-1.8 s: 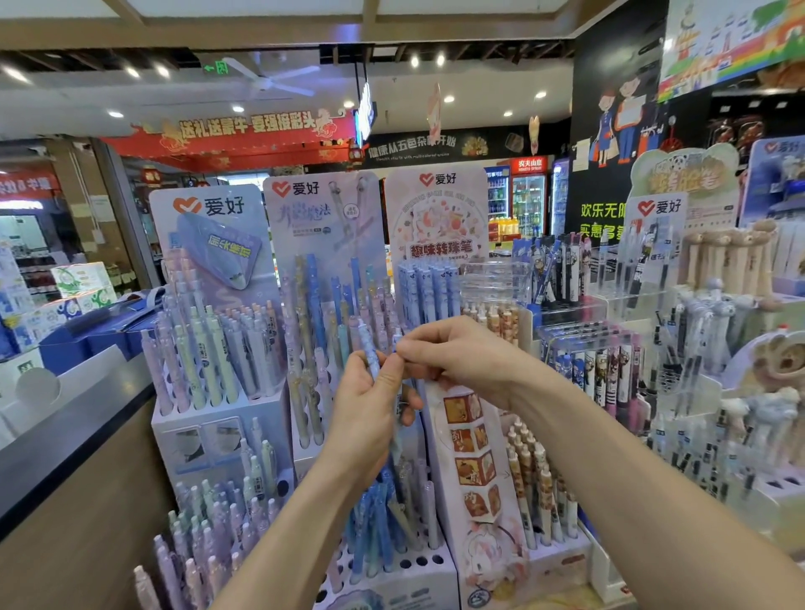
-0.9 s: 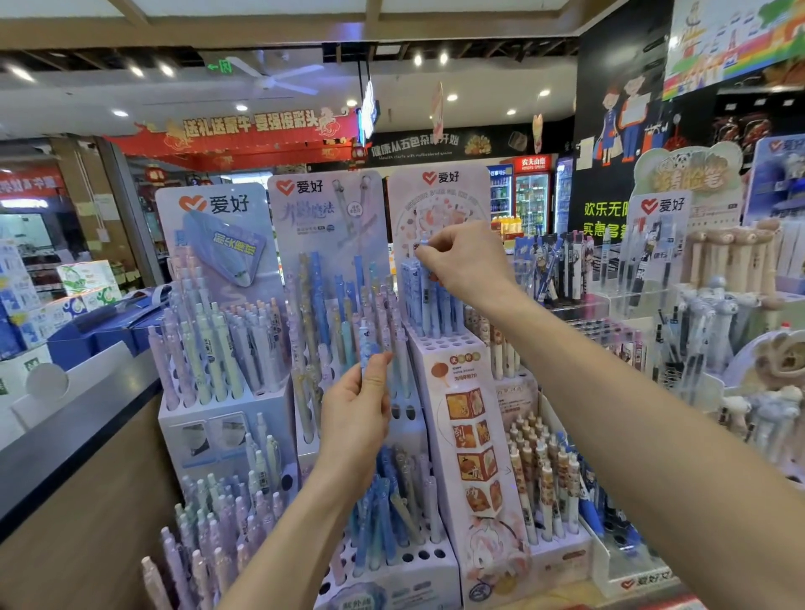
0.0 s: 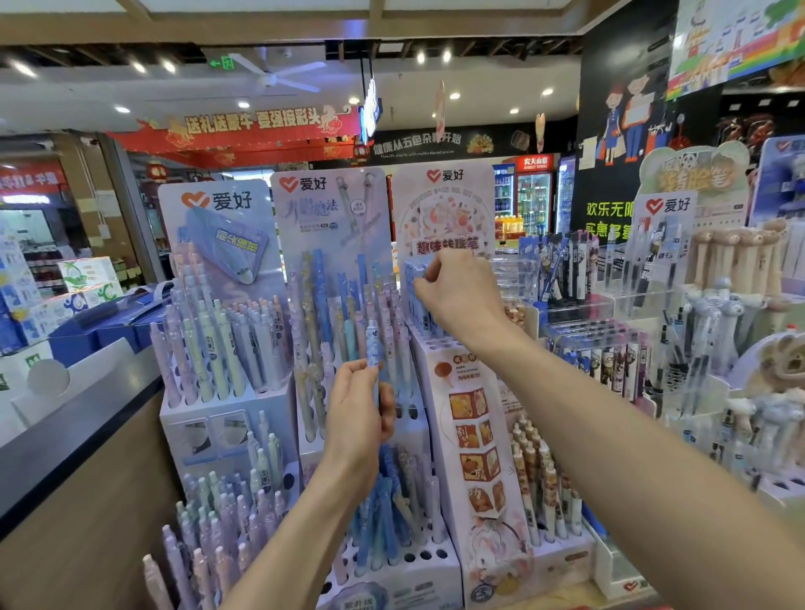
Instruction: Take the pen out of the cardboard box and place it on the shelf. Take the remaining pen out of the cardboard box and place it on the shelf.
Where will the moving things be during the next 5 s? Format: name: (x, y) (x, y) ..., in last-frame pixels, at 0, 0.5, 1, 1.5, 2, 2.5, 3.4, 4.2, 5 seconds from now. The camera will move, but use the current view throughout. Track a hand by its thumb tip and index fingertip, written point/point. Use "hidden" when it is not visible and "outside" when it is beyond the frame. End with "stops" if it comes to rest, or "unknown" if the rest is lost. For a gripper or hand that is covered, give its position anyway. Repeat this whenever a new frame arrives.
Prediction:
light blue pen: (375, 363) (394, 360) (474, 285) (472, 283) (475, 304) (463, 296) hidden hidden hidden
left hand: (372, 368)/(384, 370) (394, 356)/(404, 354) (424, 357)/(425, 347) (423, 358)/(425, 349) (421, 361)/(423, 353) (461, 368)/(463, 355) outside outside outside
right hand: (427, 277)/(429, 286) (407, 335)/(404, 343) (468, 263)/(477, 267) (463, 254)/(479, 262) (455, 290)/(473, 295) (474, 292)/(494, 289) outside outside outside

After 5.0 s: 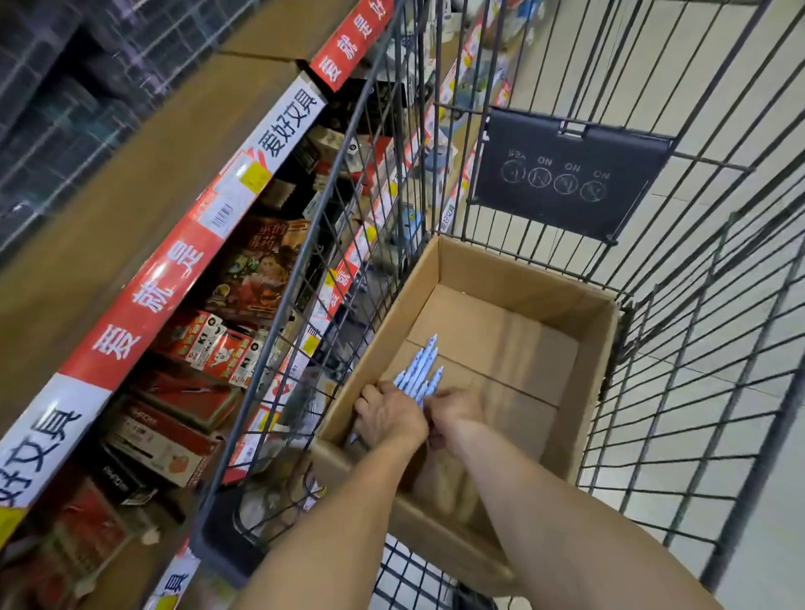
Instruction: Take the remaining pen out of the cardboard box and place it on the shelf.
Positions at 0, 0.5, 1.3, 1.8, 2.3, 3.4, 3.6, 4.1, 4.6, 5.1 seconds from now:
bunch of light blue pens: (416, 380) (426, 381) (435, 391) (429, 380) (441, 345) hidden hidden hidden hidden hidden
left hand: (411, 397)/(386, 389) (428, 403)/(417, 398) (449, 428)/(447, 412) (429, 436)/(427, 406) (441, 377)/(452, 352) unknown
right hand: (423, 405)/(422, 412) (421, 411)/(416, 408) (433, 413)/(430, 415) (423, 367)/(438, 367) (445, 358)/(444, 378) unknown

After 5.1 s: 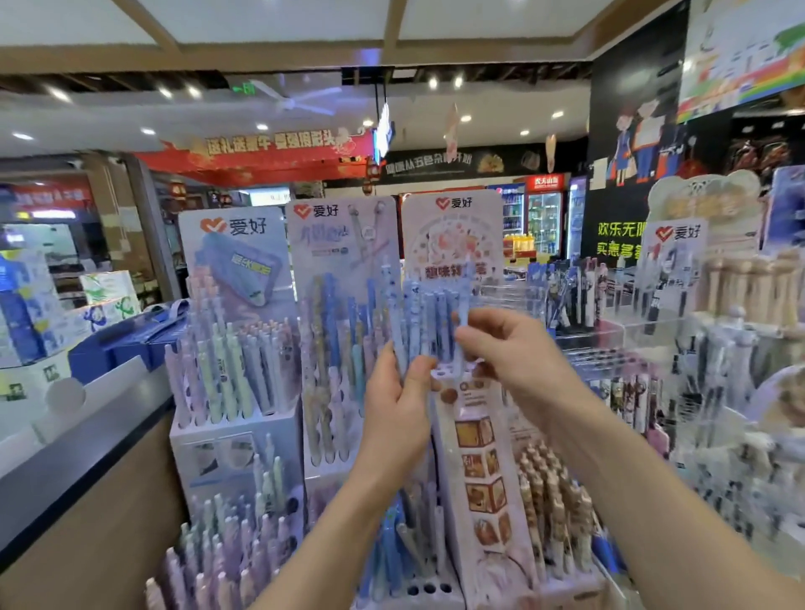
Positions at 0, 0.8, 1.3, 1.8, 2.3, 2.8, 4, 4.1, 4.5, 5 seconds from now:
bunch of light blue pens: (405, 335) (404, 350) (401, 351) (418, 361) (397, 359) (408, 362) (411, 361) (411, 361) (413, 365) (397, 371)
light blue pen: (462, 321) (485, 328) (478, 330) (479, 329) (480, 328) hidden hidden hidden hidden hidden
light blue pen: hidden hidden hidden (436, 370) (462, 300) (462, 314) (465, 328) (466, 328) hidden hidden
light blue pen: hidden hidden hidden hidden hidden hidden hidden hidden (440, 363) (452, 308)
left hand: (430, 352)/(429, 326) (423, 360)/(430, 360) (421, 360)/(428, 359) (433, 366)/(446, 351) (416, 373)/(427, 377) (423, 378)/(433, 378) (424, 379)/(437, 381) (424, 377)/(439, 381) (428, 373)/(446, 370) (410, 384)/(417, 383)
right hand: (454, 331)/(446, 322) (478, 336)/(480, 329) (472, 353)/(483, 365) (425, 350)/(435, 351) (453, 276)/(458, 275) (448, 285)/(461, 291) (455, 290)/(459, 278) (456, 282)/(461, 272) (436, 328)/(438, 329) (446, 275)/(452, 272)

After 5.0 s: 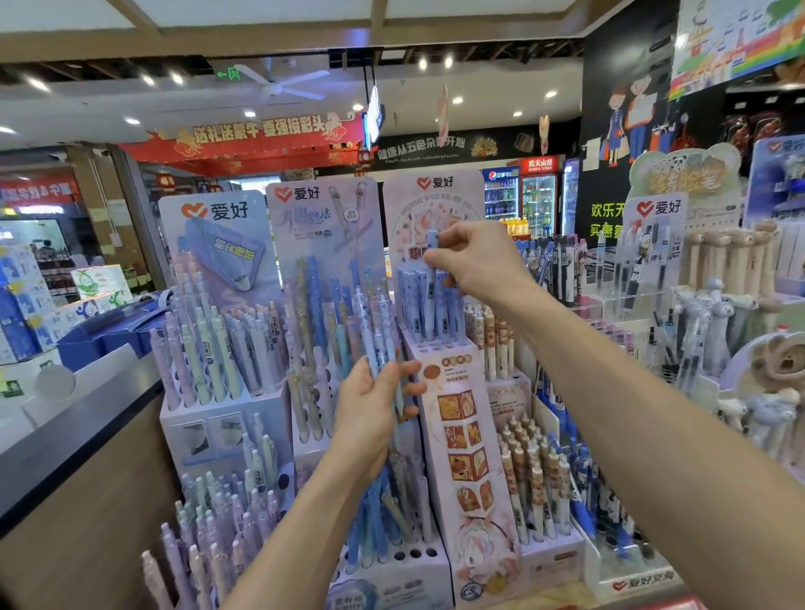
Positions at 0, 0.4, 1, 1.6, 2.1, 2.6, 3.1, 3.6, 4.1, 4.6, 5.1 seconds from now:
light blue pen: (430, 284) (431, 291) (435, 294) (430, 305) (430, 310) (434, 312) hidden hidden hidden hidden hidden
light blue pen: hidden hidden hidden hidden hidden hidden (401, 347) (415, 293) (416, 306) (416, 310) (415, 302)
left hand: (391, 360)/(399, 359) (394, 362)/(401, 357) (396, 360)/(405, 356) (394, 361)/(402, 356) (399, 358)/(407, 358) (401, 360)/(411, 359) (395, 357)/(408, 349) (386, 364)/(397, 357) (387, 366)/(400, 367) (389, 369)/(402, 367) (412, 366)/(426, 358)
right hand: (424, 252)/(430, 249) (419, 258)/(428, 265) (428, 261)/(432, 270) (418, 280)/(430, 269) (399, 259)/(411, 259) (421, 272)/(433, 251) (398, 321)/(407, 331) (408, 266)/(421, 284) (406, 279)/(422, 276) (408, 272)/(412, 256) (402, 352)/(406, 362)

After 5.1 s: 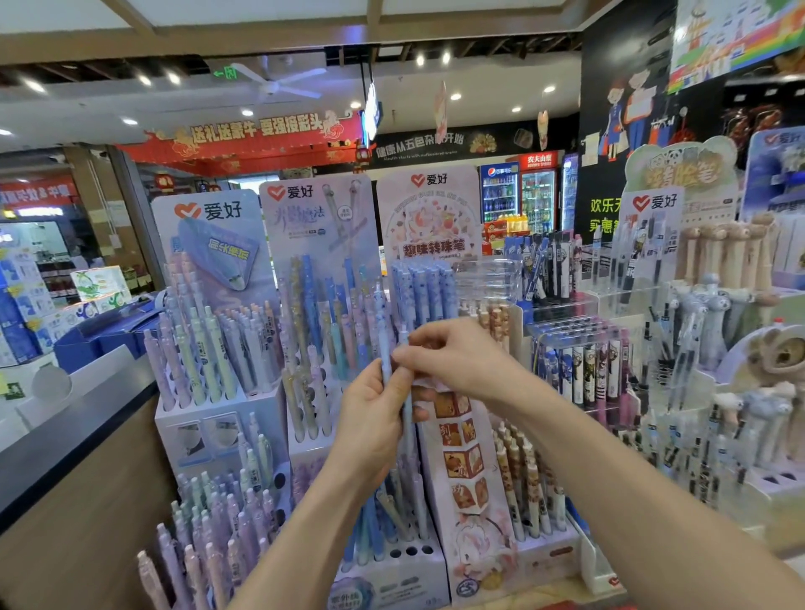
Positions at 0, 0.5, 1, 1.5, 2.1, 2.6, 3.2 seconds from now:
light blue pen: (406, 381) (467, 273) (446, 291) (451, 307) hidden hidden hidden
light blue pen: (386, 350) (375, 349) (379, 348) (383, 348) (424, 310) (428, 307) (438, 305)
left hand: (406, 363)/(421, 356) (384, 363)/(409, 371) (390, 369)/(395, 347) (385, 366)/(389, 362) (419, 303)/(435, 313) (426, 300)/(431, 317) (426, 325)/(426, 341)
right hand: (395, 349)/(400, 359) (473, 238)/(466, 242) (438, 256)/(441, 255) (434, 287)/(455, 276) (417, 286)/(418, 294) (432, 278)/(435, 289) (453, 286)/(453, 297)

